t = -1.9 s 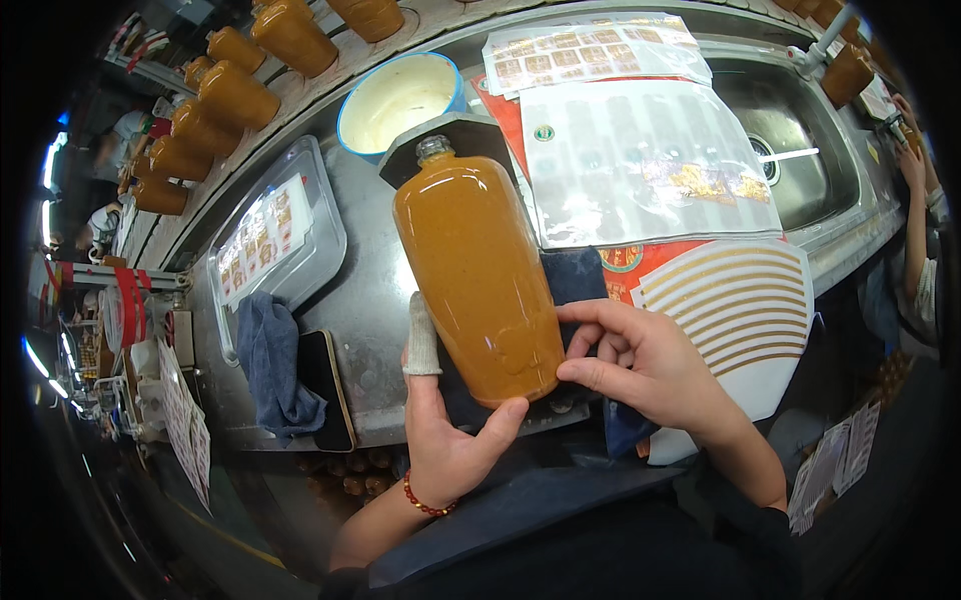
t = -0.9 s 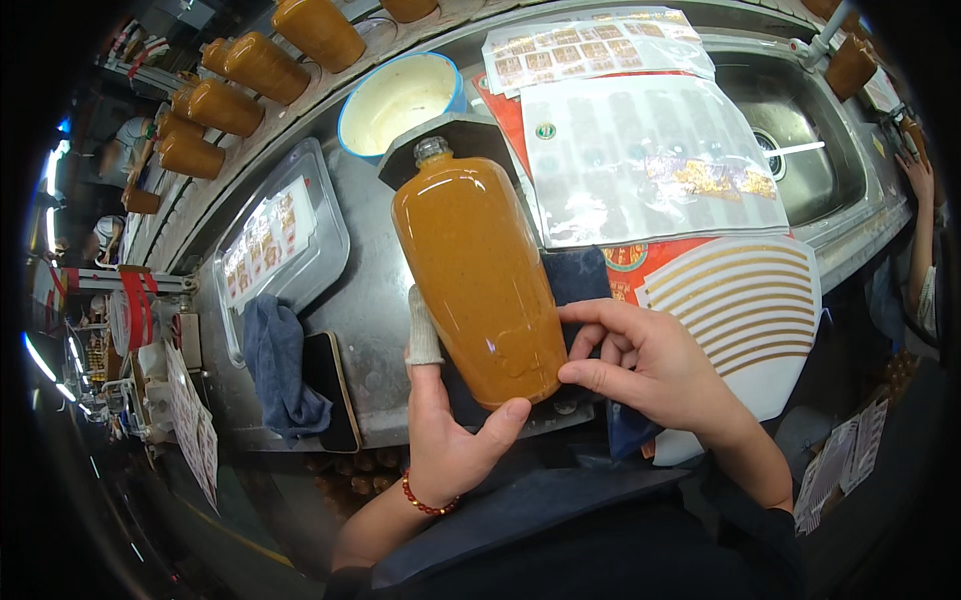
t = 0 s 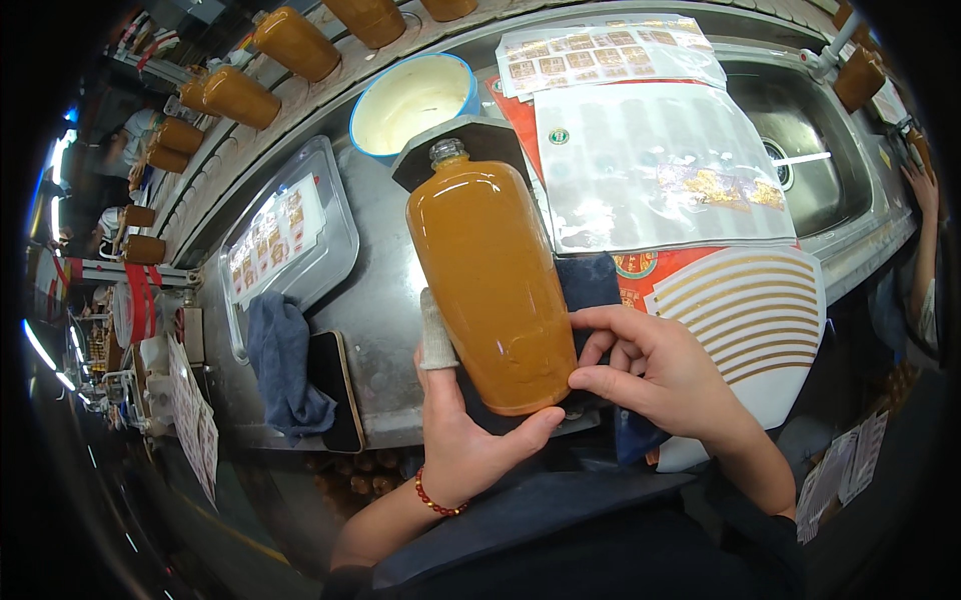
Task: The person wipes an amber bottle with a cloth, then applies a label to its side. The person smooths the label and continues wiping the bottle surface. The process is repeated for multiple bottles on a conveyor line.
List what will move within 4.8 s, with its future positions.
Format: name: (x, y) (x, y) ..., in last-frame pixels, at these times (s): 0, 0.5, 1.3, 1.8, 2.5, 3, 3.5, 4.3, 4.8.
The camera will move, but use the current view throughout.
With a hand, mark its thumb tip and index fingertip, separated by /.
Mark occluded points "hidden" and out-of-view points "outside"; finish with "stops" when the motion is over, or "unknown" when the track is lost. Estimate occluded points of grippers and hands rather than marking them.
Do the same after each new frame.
amber glazed bottle: (491, 282) (493, 282) (496, 276) (497, 283) (489, 289) (487, 293) (490, 293) (497, 295) (507, 296)
dark blue squeegee: (634, 436) (636, 437) (639, 437) (903, 481) (606, 299) (646, 297) (619, 408) (635, 394) (644, 381)
left hand: (547, 414)/(454, 312) (547, 418)/(452, 315) (561, 419)/(559, 394) (535, 421)/(539, 410) (510, 440)/(507, 417) (553, 390)/(485, 312) (547, 396)/(440, 298) (547, 395)/(454, 312) (539, 404)/(451, 318)

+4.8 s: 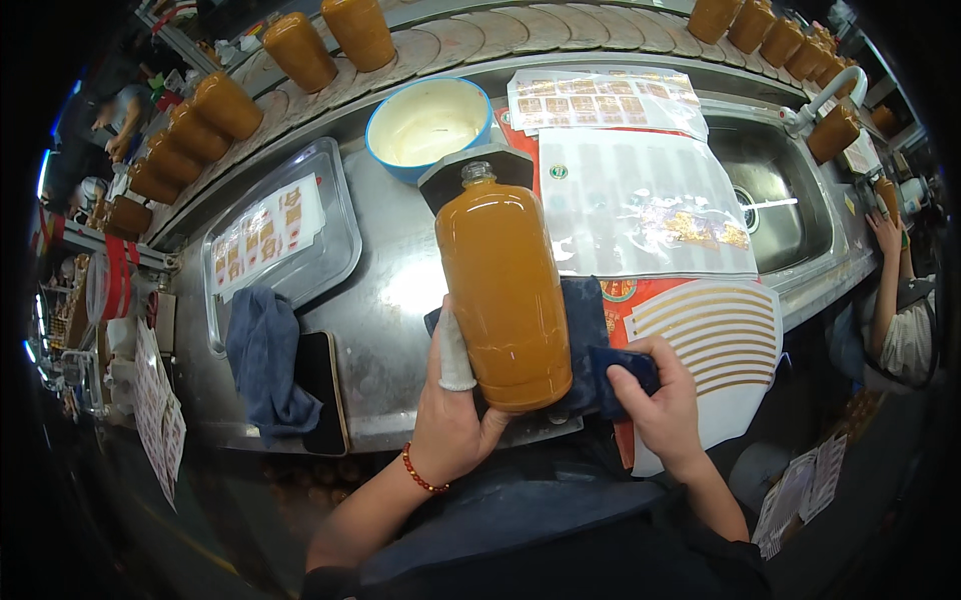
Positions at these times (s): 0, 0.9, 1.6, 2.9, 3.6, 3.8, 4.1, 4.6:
amber glazed bottle: (505, 294) (492, 297) (491, 295) (460, 294) (464, 297) (468, 295) (465, 295) (458, 292)
dark blue squeegee: (623, 378) (586, 279) (575, 275) (564, 337) (598, 315) (575, 341) (569, 340) (530, 407)
left hand: (526, 399)/(454, 309) (509, 428)/(529, 411) (505, 425)/(523, 397) (461, 423)/(460, 408) (446, 425)/(453, 409) (449, 428)/(457, 411) (479, 438)/(482, 413) (510, 392)/(459, 288)
right hand: (605, 384)/(615, 370) (530, 233)/(527, 257) (485, 242)/(468, 238) (486, 300)/(472, 256) (561, 243)/(532, 245) (519, 283)/(503, 258) (503, 296)/(492, 260) (523, 419)/(524, 370)

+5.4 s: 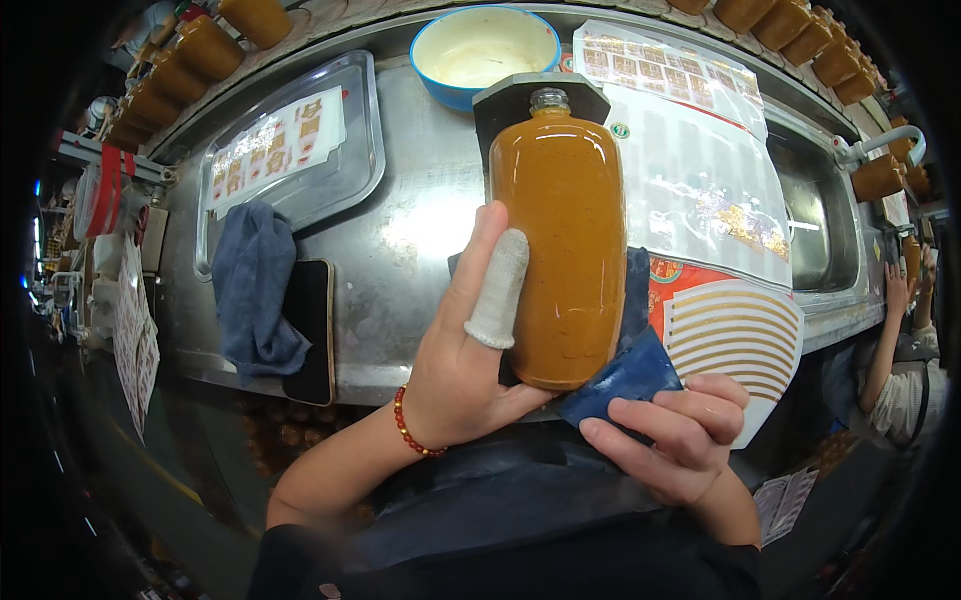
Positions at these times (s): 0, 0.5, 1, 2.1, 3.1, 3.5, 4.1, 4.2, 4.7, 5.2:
amber glazed bottle: (560, 247) (559, 249) (555, 249) (557, 250) (554, 248) (553, 248) (551, 247) (555, 248) (551, 248) (541, 260)
dark blue squeegee: (623, 384) (631, 377) (646, 393) (648, 364) (684, 391) (615, 395) (697, 380) (695, 390) (783, 329) (793, 218)
left hand: (572, 372)/(524, 234) (561, 371)/(503, 227) (570, 373)/(510, 232) (562, 376)/(502, 239) (560, 381)/(569, 336) (561, 372)/(551, 287) (534, 402)/(543, 367) (530, 400)/(551, 384) (561, 412)/(558, 400) (533, 417)/(552, 406)
right hand: (614, 444)/(591, 431) (643, 428)/(626, 399) (638, 388)/(645, 366) (642, 355)/(647, 345) (687, 377)/(704, 340) (606, 393)/(625, 360) (693, 373)/(707, 348) (693, 380)/(706, 356) (807, 293)/(787, 295) (782, 157)/(770, 175)

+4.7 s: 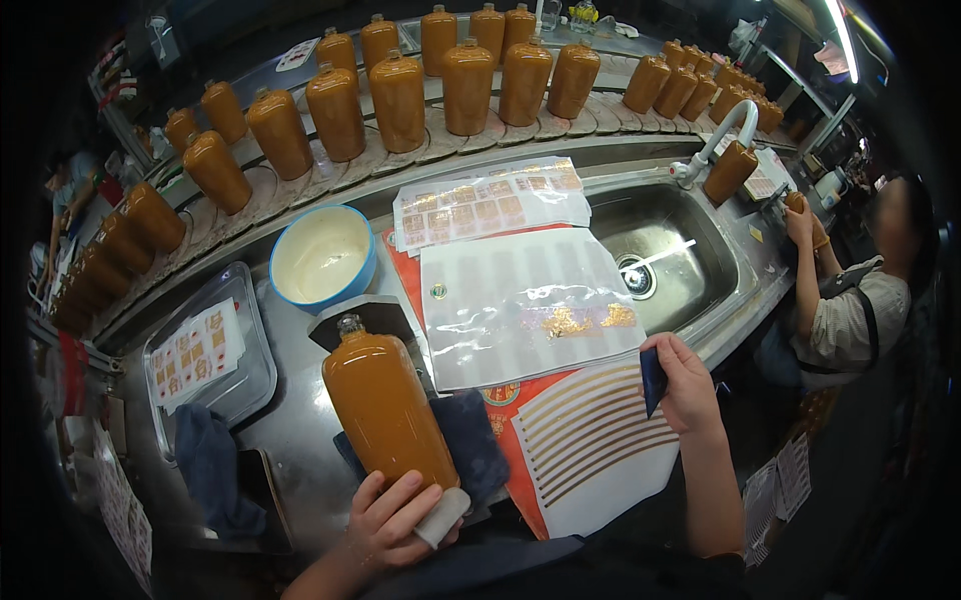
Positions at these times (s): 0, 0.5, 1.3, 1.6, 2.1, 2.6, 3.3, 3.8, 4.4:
dark blue squeegee: (652, 379) (633, 275) (675, 388) (670, 377) (665, 355) (595, 330) (530, 341) (514, 328) (789, 435)
translucent cover sheet: (526, 304) (526, 304) (525, 307) (523, 306) (525, 305) (478, 300) (447, 304) (444, 303) (803, 378)
left hand: (458, 522)/(443, 515) (445, 530)/(451, 519) (419, 536)/(373, 505) (410, 540)/(352, 505) (412, 542)/(361, 506) (422, 531)/(376, 501) (408, 523)/(375, 495) (410, 519)/(373, 490) (404, 515)/(353, 462)
right hand: (664, 337)/(643, 350) (603, 228)/(600, 249) (649, 347)/(649, 331) (643, 333)/(641, 321) (643, 311)/(643, 301) (551, 278)/(560, 268) (469, 307)/(501, 281) (471, 301)/(487, 282) (805, 406)/(808, 398)

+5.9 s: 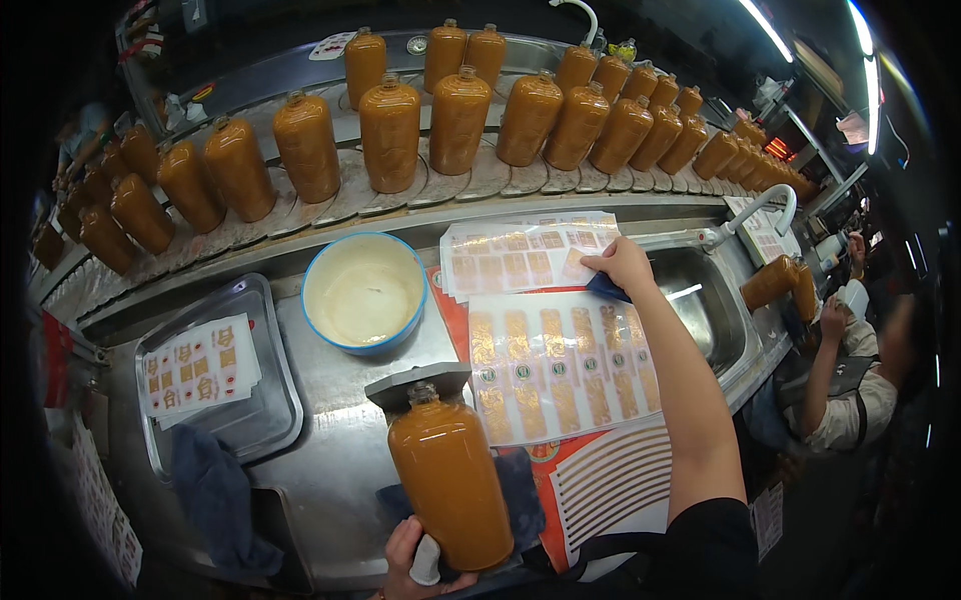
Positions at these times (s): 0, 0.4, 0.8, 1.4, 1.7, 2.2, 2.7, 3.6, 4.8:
amber glazed bottle: (449, 483) (443, 478) (438, 479) (441, 474) (446, 473) (440, 467) (467, 469) (456, 465) (441, 456)
dark blue squeegee: (607, 286) (659, 293) (658, 309) (592, 284) (613, 288) (638, 306) (675, 354) (633, 445) (520, 474)
small gold decal label: (577, 264) (568, 264) (568, 264) (565, 265) (584, 267) (613, 294) (606, 314) (568, 411) (459, 429)
left hand: (473, 560)/(435, 526) (466, 554)/(423, 525) (457, 550)/(413, 524) (455, 543)/(406, 519) (459, 542)/(413, 523) (458, 548)/(399, 507) (438, 511)/(363, 448) (458, 468)/(395, 404) (440, 454)/(384, 385)
right hand: (582, 263)/(609, 262) (644, 271)/(660, 278) (646, 283)/(645, 297) (570, 264)/(593, 264) (592, 267)/(610, 277) (634, 289)/(642, 288) (670, 343)/(673, 338) (594, 399)/(585, 392) (459, 431)/(456, 408)

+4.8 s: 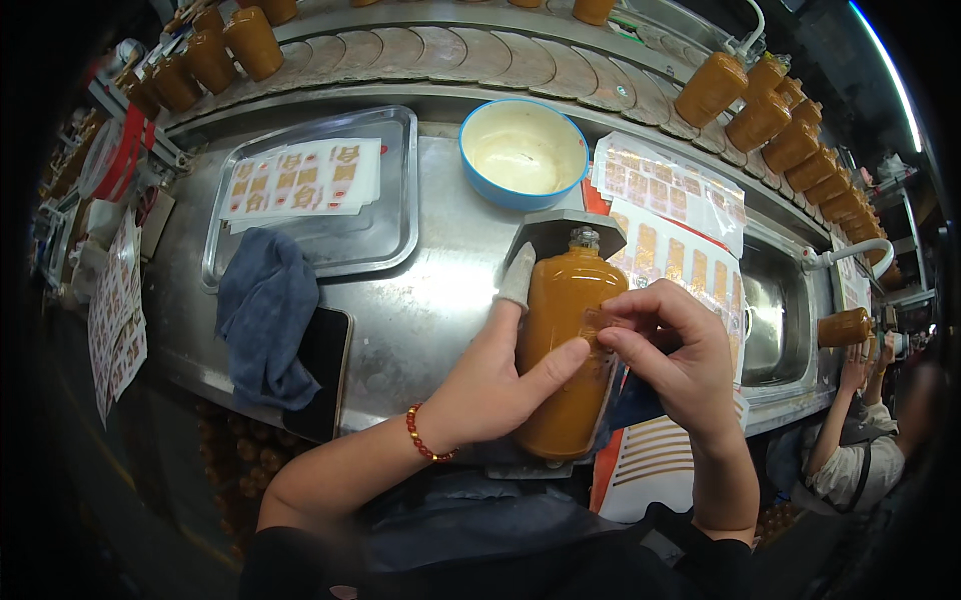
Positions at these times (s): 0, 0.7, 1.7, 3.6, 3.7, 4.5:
amber glazed bottle: (571, 352) (553, 350) (559, 352) (558, 334) (559, 333) (550, 325)
dark blue squeegee: (637, 402) (747, 345) (627, 401) (623, 395) (625, 395) (633, 382)
small gold decal label: (601, 333) (730, 308) (571, 349) (589, 319) (590, 318) (568, 313)
left hand: (572, 350)/(538, 261) (562, 413)/(526, 295) (545, 339)/(515, 249) (572, 330)/(532, 281) (572, 330)/(532, 280) (554, 288)/(528, 264)
right hand: (603, 335)/(609, 312) (747, 306)/(744, 307) (595, 343)/(598, 330) (591, 328)/(599, 261) (591, 329)/(598, 260) (609, 308)/(595, 261)

